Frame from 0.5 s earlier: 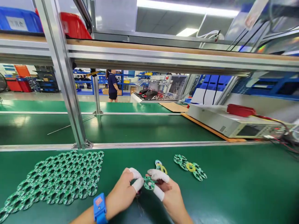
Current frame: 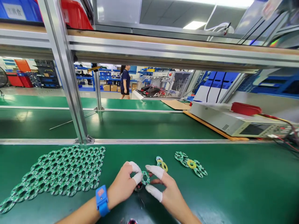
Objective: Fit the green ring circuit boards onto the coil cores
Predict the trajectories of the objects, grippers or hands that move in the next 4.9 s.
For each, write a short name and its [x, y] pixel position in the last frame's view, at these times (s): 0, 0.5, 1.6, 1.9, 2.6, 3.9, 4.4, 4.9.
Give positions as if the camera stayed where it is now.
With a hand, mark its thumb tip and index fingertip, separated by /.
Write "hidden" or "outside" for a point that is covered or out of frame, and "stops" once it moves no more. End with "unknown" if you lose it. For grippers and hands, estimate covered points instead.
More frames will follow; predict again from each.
green ring circuit board: [145, 178] [153, 171] [139, 179] [139, 181] [138, 181] hidden hidden [140, 179]
left hand: [140, 175]/[141, 180] [146, 191]/[135, 178] [142, 189]/[134, 182] [143, 189]/[134, 182] [141, 187]/[134, 182] [139, 183]/[134, 182] unknown
right hand: [148, 184]/[145, 168] [153, 175]/[151, 168] [142, 185]/[137, 175] stops

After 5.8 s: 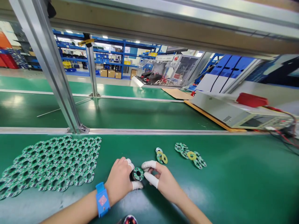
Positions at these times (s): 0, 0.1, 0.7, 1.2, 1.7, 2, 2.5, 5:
green ring circuit board: [138, 174] [138, 174] [137, 174] [136, 174] [141, 175] [140, 174] [137, 175] [86, 121]
black coil core with copper windings: [135, 176] [135, 176] [134, 176] [133, 176] [140, 179] [139, 178] [137, 179] [86, 124]
black coil core with copper windings: [130, 220] [130, 220] [130, 220] [130, 220] [130, 220] [130, 220] [130, 220] [132, 173]
left hand: [142, 186]/[133, 174] [143, 185]/[133, 174] [143, 181]/[133, 173] [140, 178]/[133, 174] [135, 180]/[139, 181] [138, 182]/[137, 186] [132, 178]/[140, 175] [133, 188]/[138, 157]
right hand: [145, 174]/[141, 170] [145, 181]/[139, 169] [141, 180]/[136, 167] [140, 179]/[136, 170] [140, 180]/[137, 168] [141, 179]/[137, 168] [143, 175]/[140, 164] [131, 174]/[131, 163]

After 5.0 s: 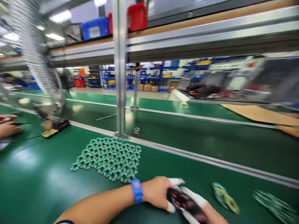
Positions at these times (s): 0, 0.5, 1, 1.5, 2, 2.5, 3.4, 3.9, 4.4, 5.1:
green ring circuit board: hidden [226, 199] [226, 199] [226, 199] [226, 199] [225, 198] [193, 203] [191, 194] [179, 195] [179, 194]
left hand: [179, 218]/[187, 184] [179, 215]/[183, 184] [180, 219]/[186, 209] [181, 218]/[184, 205] [176, 209]/[181, 197] [167, 184]/[175, 172] [187, 194]/[182, 207] [184, 217]/[172, 193] [189, 212]/[171, 194] [183, 205]/[171, 195]
right hand: [175, 200]/[175, 188] [177, 212]/[177, 191] [182, 205]/[174, 199] [188, 216]/[180, 222] [188, 223]/[177, 209] [225, 205]/[217, 189] [190, 210]/[192, 194] [190, 196]/[186, 191] [180, 205]/[175, 187] [179, 201]/[174, 188]

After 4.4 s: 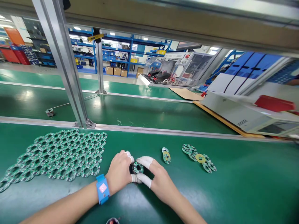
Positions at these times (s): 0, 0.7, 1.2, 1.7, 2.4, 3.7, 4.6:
black coil core with copper windings: [134, 169] [135, 169] [136, 169] [140, 172] [138, 171] [141, 172] [140, 174]
left hand: [144, 177]/[133, 168] [141, 173]/[133, 168] [138, 176]/[133, 168] [136, 176]/[137, 180] [141, 178]/[137, 170] [135, 177]/[137, 180] [134, 170]/[142, 170]
right hand: [139, 175]/[135, 162] [138, 172]/[135, 163] [138, 173]/[135, 166] [142, 175]/[137, 163] [143, 176]/[138, 162] [144, 177]/[137, 164] [147, 172]/[142, 162]

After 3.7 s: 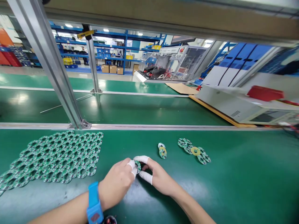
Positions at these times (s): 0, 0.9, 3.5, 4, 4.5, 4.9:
black coil core with copper windings: [136, 169] [135, 171] hidden hidden [103, 119] [103, 119]
green ring circuit board: [137, 166] [135, 168] hidden hidden [102, 116] [102, 116]
left hand: [132, 174]/[134, 177] [130, 168]/[138, 167] unknown

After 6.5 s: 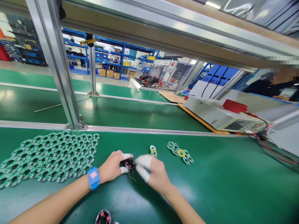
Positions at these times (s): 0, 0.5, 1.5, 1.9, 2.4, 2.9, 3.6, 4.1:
green ring circuit board: [154, 154] [151, 153] [136, 160] [132, 163] [132, 163] [132, 163] [130, 162] hidden
left hand: [128, 170]/[133, 158] [119, 162]/[130, 149] [136, 174]/[127, 163] [137, 169]/[126, 164] [136, 168]/[126, 164] [133, 170]/[126, 164] [134, 166]/[126, 164] [125, 168]/[126, 160]
right hand: [140, 166]/[135, 164] [153, 154]/[150, 151] [135, 166]/[133, 158] [133, 169]/[130, 158] [132, 168]/[129, 157] [132, 167]/[129, 158] [130, 167]/[129, 157] unknown

